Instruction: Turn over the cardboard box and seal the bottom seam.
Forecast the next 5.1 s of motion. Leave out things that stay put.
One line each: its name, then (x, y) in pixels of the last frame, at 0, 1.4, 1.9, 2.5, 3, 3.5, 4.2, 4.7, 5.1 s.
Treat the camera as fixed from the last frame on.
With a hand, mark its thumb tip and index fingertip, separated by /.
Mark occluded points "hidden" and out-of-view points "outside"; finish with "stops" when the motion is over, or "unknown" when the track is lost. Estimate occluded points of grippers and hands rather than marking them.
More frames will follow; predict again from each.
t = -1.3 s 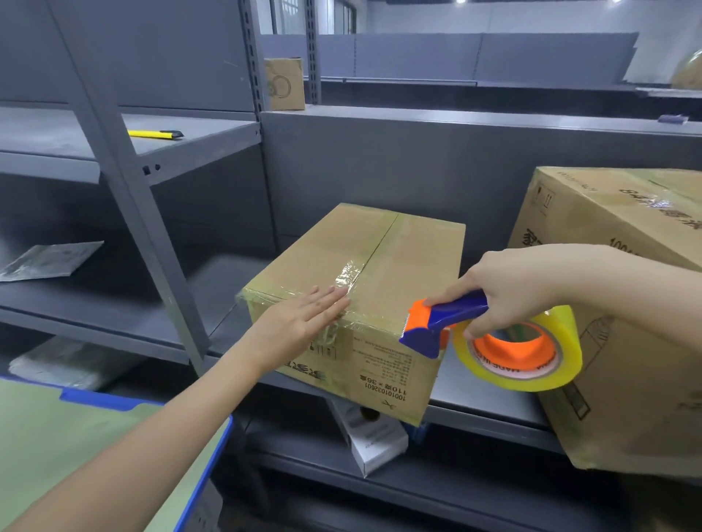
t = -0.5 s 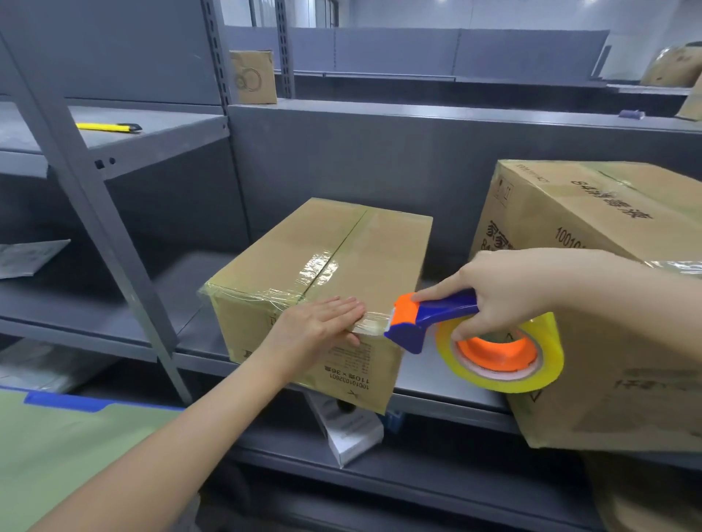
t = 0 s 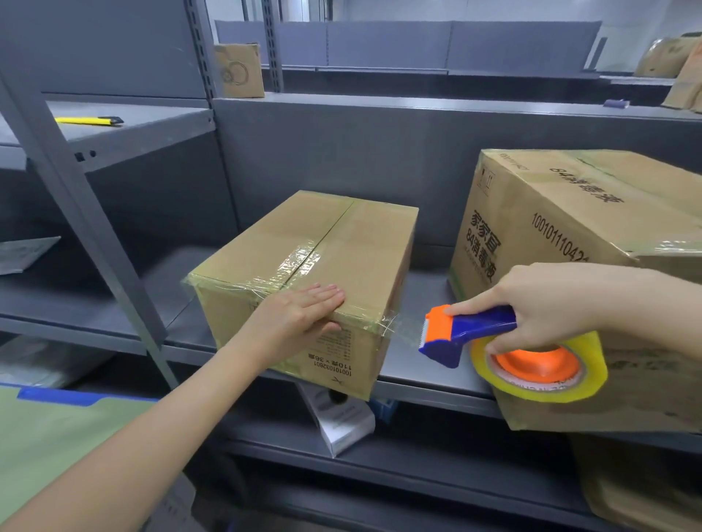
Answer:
small brown cardboard box: (307, 285) (305, 279) (302, 278) (295, 281) (320, 277) (313, 280) (322, 280) stops
orange and blue tape dispenser with yellow tape roll: (516, 351) (437, 372) (479, 317) (361, 226) (362, 241) stops
left hand: (332, 329)/(339, 297) (346, 343)/(372, 306) (354, 336)/(375, 303) (303, 324)/(313, 292) (342, 310)/(347, 286) (195, 260)/(200, 270) (229, 281)/(231, 298) (227, 287)/(215, 301) (221, 288)/(222, 288)
right hand: (473, 344)/(431, 305) (398, 360)/(388, 345) (426, 294)/(413, 277) (353, 236)/(332, 191) (350, 259)/(335, 225) (304, 257)/(276, 241) (247, 288)/(237, 263) (247, 290)/(225, 274) (253, 290)/(232, 264)

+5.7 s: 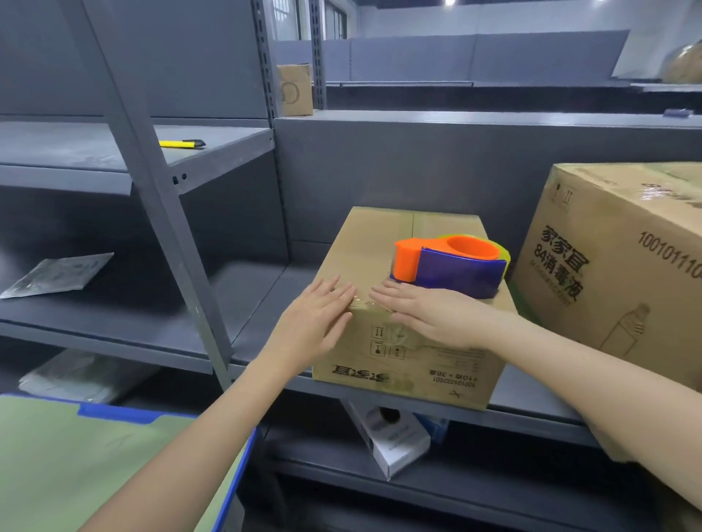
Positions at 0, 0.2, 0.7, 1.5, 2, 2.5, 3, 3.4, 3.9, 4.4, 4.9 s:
small brown cardboard box: (408, 305) (405, 304) (407, 299) (409, 300) (411, 303) (410, 302) (410, 302) (411, 304) (414, 306) (411, 303) (423, 319)
left hand: (347, 310)/(352, 282) (400, 322)/(407, 298) (466, 326)/(475, 305) (512, 328)/(510, 295) (517, 337)/(512, 295) (526, 342)/(516, 300) (505, 333)/(499, 305) (502, 328)/(503, 307) (429, 293)/(413, 310) (348, 281)/(358, 267) (386, 317)/(386, 307)
right hand: (389, 314)/(366, 286) (434, 324)/(409, 297) (536, 318)/(489, 298) (508, 340)/(492, 305) (511, 352)/(496, 301) (504, 351)/(495, 297) (503, 339)/(494, 303) (500, 334)/(491, 300) (488, 335)/(484, 309) (396, 326)/(389, 303) (446, 334)/(431, 319)

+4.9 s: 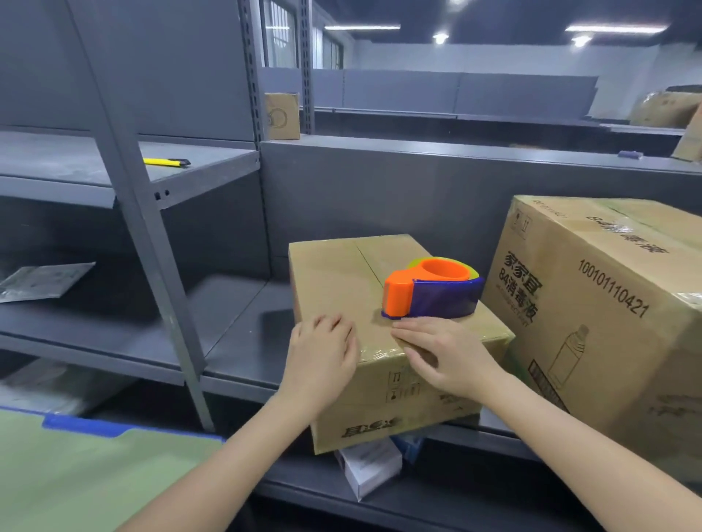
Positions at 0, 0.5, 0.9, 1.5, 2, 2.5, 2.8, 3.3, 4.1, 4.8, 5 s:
small brown cardboard box: (386, 335) (386, 336) (384, 333) (379, 346) (387, 342) (387, 342) (388, 342) (372, 340) (391, 326) stops
orange and blue tape dispenser with yellow tape roll: (434, 289) (434, 289) (434, 289) (434, 289) (434, 289) (434, 289) (434, 289) (434, 289) (434, 289) (375, 227) (406, 223)
left hand: (351, 331)/(353, 322) (332, 284)/(337, 274) (337, 292)/(340, 278) (355, 308)/(349, 291) (331, 315)/(322, 292) (318, 288)/(320, 282) (314, 276)/(315, 267) (334, 300)/(314, 294) (363, 258)/(353, 246) (370, 238)/(364, 242) (386, 235)/(383, 240)
right hand: (406, 348)/(393, 335) (300, 341)/(334, 313) (336, 361)/(352, 331) (383, 369)/(387, 318) (388, 355)/(380, 321) (322, 347)/(348, 310) (288, 361)/(303, 309) (397, 371)/(364, 327) (417, 306)/(400, 305) (407, 303)/(393, 299) (430, 289)/(427, 277)

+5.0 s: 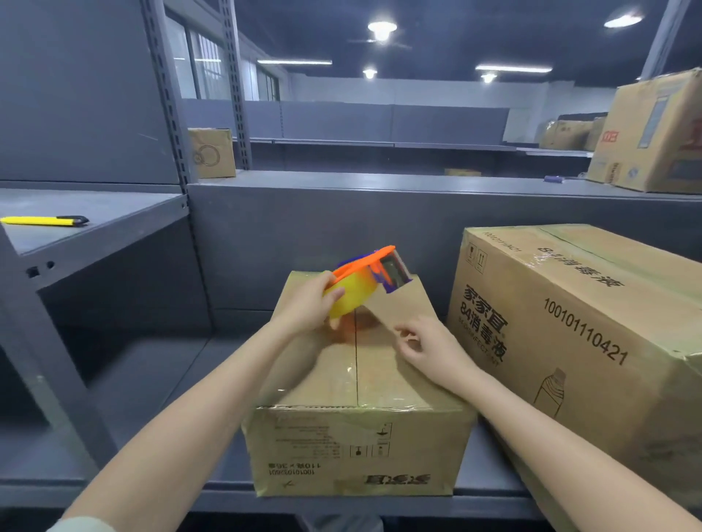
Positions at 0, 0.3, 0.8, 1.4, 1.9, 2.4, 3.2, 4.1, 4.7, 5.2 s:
small brown cardboard box: (356, 389) (356, 389) (356, 389) (356, 389) (356, 389) (356, 389) (356, 389) (356, 389) (351, 392) (330, 399)
orange and blue tape dispenser with yellow tape roll: (364, 280) (402, 307) (406, 331) (378, 345) (360, 364) (437, 423) (416, 423) (418, 420) (394, 417) (388, 442)
left hand: (341, 284)/(338, 290) (369, 314)/(378, 319) (334, 312)/(344, 324) (317, 320)/(320, 330) (281, 344)/(285, 345) (210, 365)/(203, 382) (235, 385)/(215, 422) (234, 404)/(233, 419) (279, 436)/(298, 401) (264, 443)/(280, 403)
right hand: (396, 341)/(391, 327) (397, 336)/(405, 252) (396, 332)/(384, 267) (367, 332)/(341, 270) (350, 343)/(304, 292) (407, 372)/(342, 334) (390, 385)/(327, 362) (390, 378)/(329, 363) (378, 373)/(318, 364) (371, 388)/(311, 367)

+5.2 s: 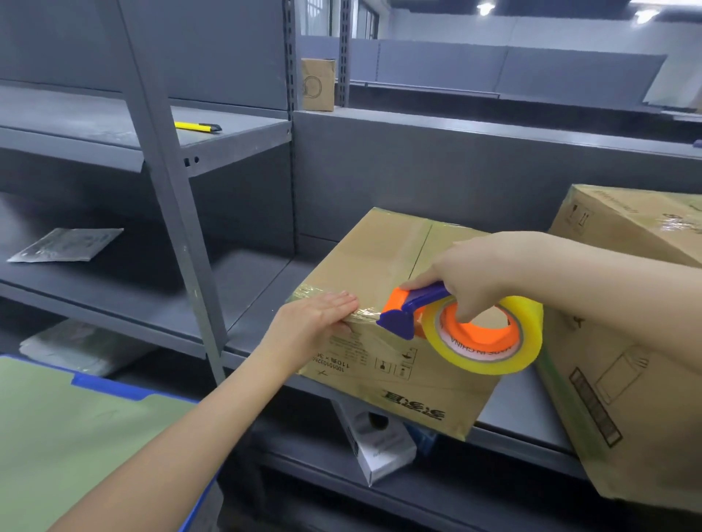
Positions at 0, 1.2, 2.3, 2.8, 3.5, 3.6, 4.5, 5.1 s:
small brown cardboard box: (395, 320) (391, 312) (394, 310) (375, 306) (379, 306) (379, 307) (382, 311) (380, 305)
orange and blue tape dispenser with yellow tape roll: (466, 324) (509, 360) (566, 410) (579, 430) (519, 426) (520, 419) (517, 400) (557, 397)
left hand: (337, 338)/(355, 308) (374, 350)/(391, 323) (416, 367)/(463, 349) (405, 365)/(438, 344) (427, 383)/(443, 344) (429, 383)/(442, 344) (425, 376)/(449, 333) (412, 383)/(446, 342)
right hand: (443, 306)/(389, 280) (493, 335)/(434, 305) (550, 391)/(498, 329) (561, 414)/(511, 346) (502, 393)/(448, 354) (504, 389)/(456, 361) (487, 400)/(482, 377) (530, 375)/(516, 357)

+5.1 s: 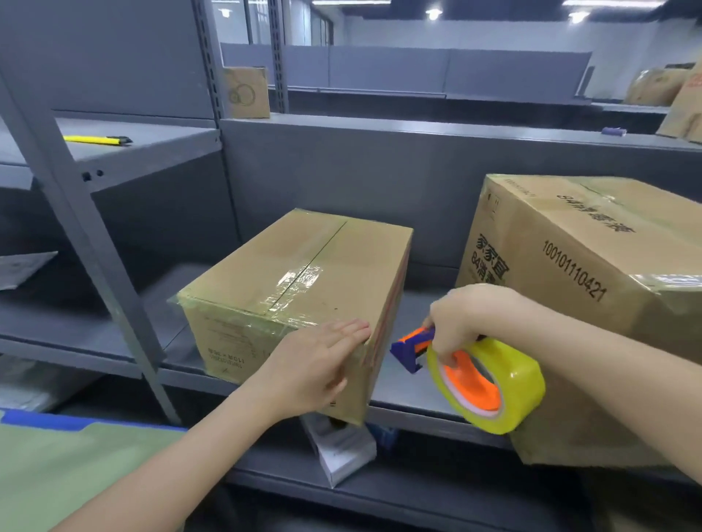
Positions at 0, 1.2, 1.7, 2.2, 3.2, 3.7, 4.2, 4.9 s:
orange and blue tape dispenser with yellow tape roll: (472, 375) (329, 260) (334, 259) stops
left hand: (333, 377)/(363, 334) (229, 320)/(246, 295) (184, 305)/(198, 318) (208, 291)/(202, 320) (214, 312)/(203, 326) (206, 313)/(212, 295) (238, 318)/(252, 297) (303, 325)/(304, 299)
right hand: (439, 357)/(432, 341) (316, 276)/(296, 242) (311, 281)/(289, 262) (230, 304)/(211, 288) (231, 317)/(213, 296) (246, 315)/(227, 288) (272, 316)/(252, 289) (343, 326)/(321, 297)

